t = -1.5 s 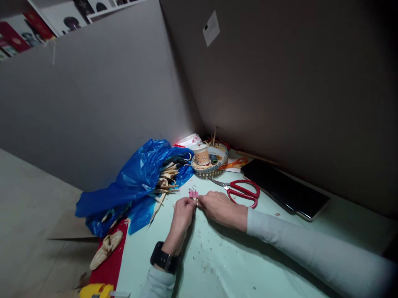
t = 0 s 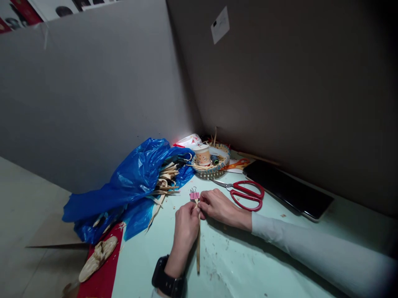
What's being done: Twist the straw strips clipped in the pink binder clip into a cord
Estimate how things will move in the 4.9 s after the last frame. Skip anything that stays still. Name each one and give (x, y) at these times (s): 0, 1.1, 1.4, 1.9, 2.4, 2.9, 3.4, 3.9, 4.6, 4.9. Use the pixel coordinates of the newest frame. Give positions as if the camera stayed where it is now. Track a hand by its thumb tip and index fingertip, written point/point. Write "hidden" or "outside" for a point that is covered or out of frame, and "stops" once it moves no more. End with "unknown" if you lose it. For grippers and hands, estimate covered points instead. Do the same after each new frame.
bunch of tan straw strips: (198, 215) (210, 217) (205, 213) (206, 216) (200, 211) (200, 211) (198, 219) (200, 220) (202, 211) (204, 217)
left hand: (199, 208)/(203, 217) (207, 214)/(208, 227) (206, 203)/(203, 208) (204, 207)/(199, 215) (202, 209)/(198, 215) (201, 208)/(196, 214) (202, 210)/(198, 215) (197, 212)/(198, 221) (210, 226)/(215, 224) (205, 207)/(203, 211)
right hand: (201, 203)/(204, 214) (205, 205)/(204, 210) (201, 204)/(201, 208) (207, 205)/(207, 211) (207, 231)/(200, 227) (202, 232)/(207, 234) (202, 212)/(205, 218) (205, 210)/(206, 215) (206, 211)/(204, 214) (205, 210)/(201, 215)

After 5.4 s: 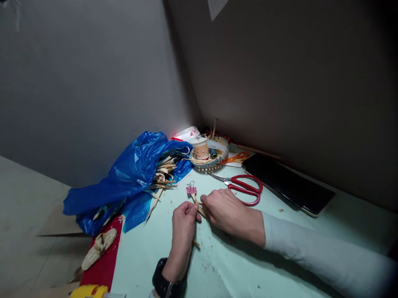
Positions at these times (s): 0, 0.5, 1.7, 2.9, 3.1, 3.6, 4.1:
left hand: (200, 205)/(197, 217) (200, 206)/(199, 211) (196, 211)/(197, 219) (204, 208)/(201, 211) (207, 211)/(203, 211) (202, 204)/(200, 216) (203, 208)/(202, 210)
right hand: (207, 210)/(208, 214) (205, 230)/(198, 225) (200, 206)/(203, 209) (203, 208)/(201, 212) (206, 209)/(205, 213) (207, 206)/(213, 215) (207, 233)/(199, 229)

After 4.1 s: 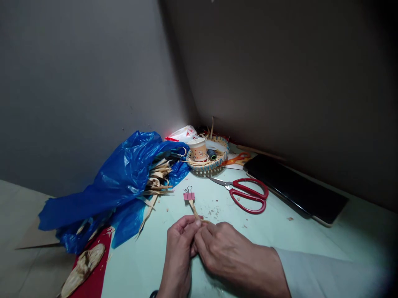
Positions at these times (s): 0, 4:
right hand: (209, 248)/(199, 243) (190, 198)/(192, 200)

